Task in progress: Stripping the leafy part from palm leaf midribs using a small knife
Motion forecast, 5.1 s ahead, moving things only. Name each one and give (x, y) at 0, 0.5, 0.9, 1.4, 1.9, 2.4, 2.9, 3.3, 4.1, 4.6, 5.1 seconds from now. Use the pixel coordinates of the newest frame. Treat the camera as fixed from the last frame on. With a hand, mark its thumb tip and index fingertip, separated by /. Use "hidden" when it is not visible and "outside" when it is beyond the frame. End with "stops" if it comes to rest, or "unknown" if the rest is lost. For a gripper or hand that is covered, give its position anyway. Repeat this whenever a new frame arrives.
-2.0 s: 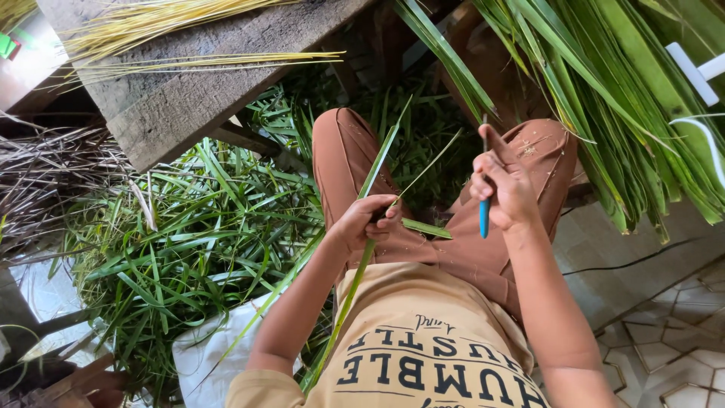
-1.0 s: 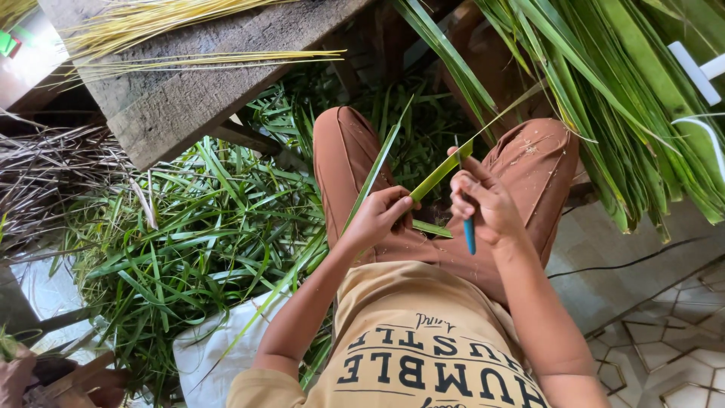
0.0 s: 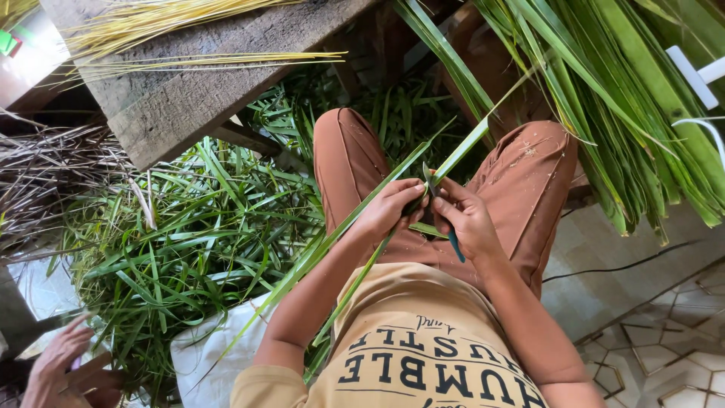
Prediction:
small knife with blue handle: (444, 218) (489, 176) (442, 220) (484, 179) (440, 222) (446, 224) (449, 225) (451, 227) (481, 197) (445, 226) (445, 222)
green palm leaf with thin midrib: (421, 193) (402, 202) (415, 190) (400, 202) (407, 197) (416, 200) (422, 202) (425, 203) (437, 192) (433, 183) (440, 184)
left hand: (422, 186)/(421, 201) (395, 203)/(398, 217) (408, 194)/(411, 208) (389, 203)/(391, 215) (401, 193)/(398, 208) (405, 205)/(407, 216) (409, 318)/(440, 273) (408, 322)/(439, 286) (395, 216)/(406, 211) (420, 201)/(421, 199) (421, 189)/(422, 200)
right hand: (436, 198)/(435, 172) (491, 150)/(492, 118) (432, 200)/(426, 171) (485, 155)/(480, 122) (431, 203)/(423, 172) (439, 202)/(432, 171) (447, 204)/(437, 174) (449, 206)/(440, 176) (485, 177)/(475, 144) (437, 208)/(429, 175) (439, 209)/(432, 185)

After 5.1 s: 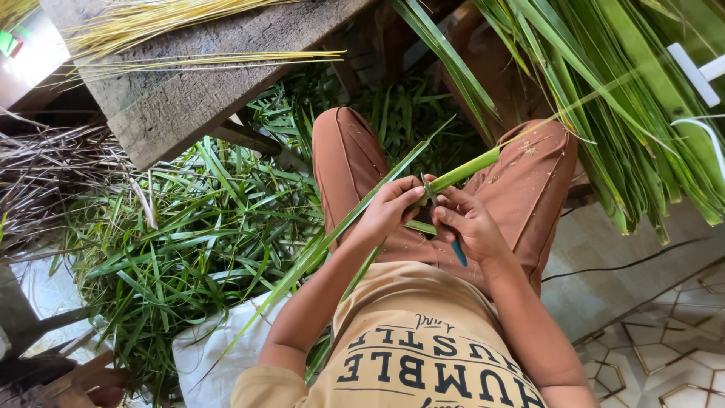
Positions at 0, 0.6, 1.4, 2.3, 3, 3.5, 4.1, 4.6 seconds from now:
small knife with blue handle: (444, 222) (443, 217) (437, 218) (436, 226) (467, 202) (437, 223) (447, 220) (472, 190)
green palm leaf with thin midrib: (439, 184) (443, 172) (424, 168) (426, 174) (453, 167) (458, 160) (468, 156) (460, 152)
left hand: (421, 189)/(422, 200) (426, 188)/(427, 195) (404, 191)/(405, 193) (400, 195)/(404, 207) (408, 204)/(411, 203) (414, 198)/(416, 209) (415, 198)/(421, 208) (396, 211)/(403, 217)
right hand: (438, 208)/(432, 185) (438, 199)/(437, 172) (425, 202)/(422, 170) (428, 210)/(423, 179) (465, 179)/(460, 145) (429, 211)/(421, 186) (440, 206)/(435, 180) (470, 169)/(468, 136)

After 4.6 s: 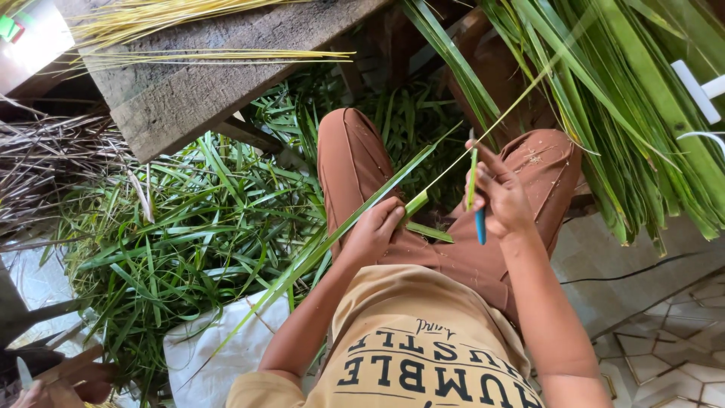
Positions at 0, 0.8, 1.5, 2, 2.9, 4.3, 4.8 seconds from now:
small knife with blue handle: (477, 193) (472, 206) (476, 200) (475, 203) (451, 222) (495, 185) (466, 213)
green palm leaf with thin midrib: (467, 154) (476, 148) (471, 137) (485, 141) (496, 132) (502, 126) (503, 118)
left hand: (400, 211)/(407, 218) (401, 212)/(403, 211) (398, 207)/(400, 204) (417, 207)/(422, 205) (433, 195)/(437, 207) (407, 208)/(409, 223) (414, 207)/(414, 215)
right hand: (475, 172)/(475, 139) (473, 186)/(467, 151) (475, 175)/(475, 138) (474, 182)/(469, 147) (442, 209)/(438, 187) (495, 161)/(497, 126) (461, 190)/(456, 159)

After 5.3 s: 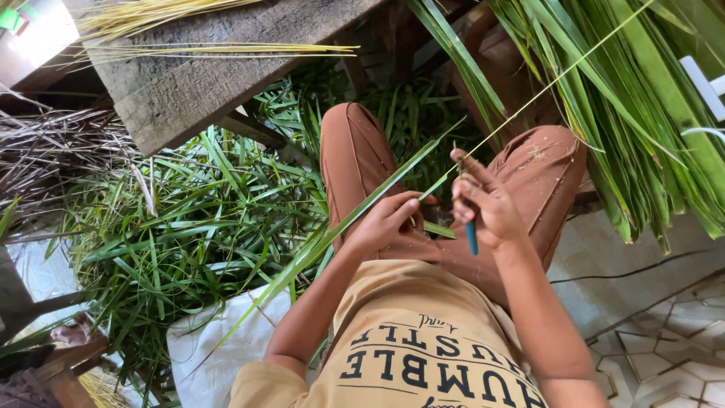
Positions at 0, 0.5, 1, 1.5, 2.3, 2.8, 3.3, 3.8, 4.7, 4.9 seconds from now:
small knife with blue handle: (467, 206) (452, 221) (465, 193) (452, 195) (488, 198) (455, 221) (457, 218) (458, 218) (470, 183) (484, 179)
green palm leaf with thin midrib: (515, 114) (544, 119) (463, 96) (339, 170) (401, 192) (419, 206) (431, 200) (430, 198) (399, 217) (392, 209)
left hand: (414, 204)/(431, 202) (433, 205)/(434, 190) (415, 192)/(420, 177) outside/(440, 406) (414, 191)/(417, 183) (433, 202)/(441, 196) (436, 203)/(445, 197) (433, 202)/(443, 203) (406, 218)/(414, 217) (397, 211)/(405, 208)
right hand: (462, 184)/(458, 149) (446, 206)/(444, 167) (454, 196)/(453, 166) (447, 199)/(442, 168) (471, 189)/(481, 143) (445, 209)/(450, 176) (451, 203)/(453, 178) (450, 202)/(451, 176) (470, 162)/(470, 135) (478, 156)/(486, 125)

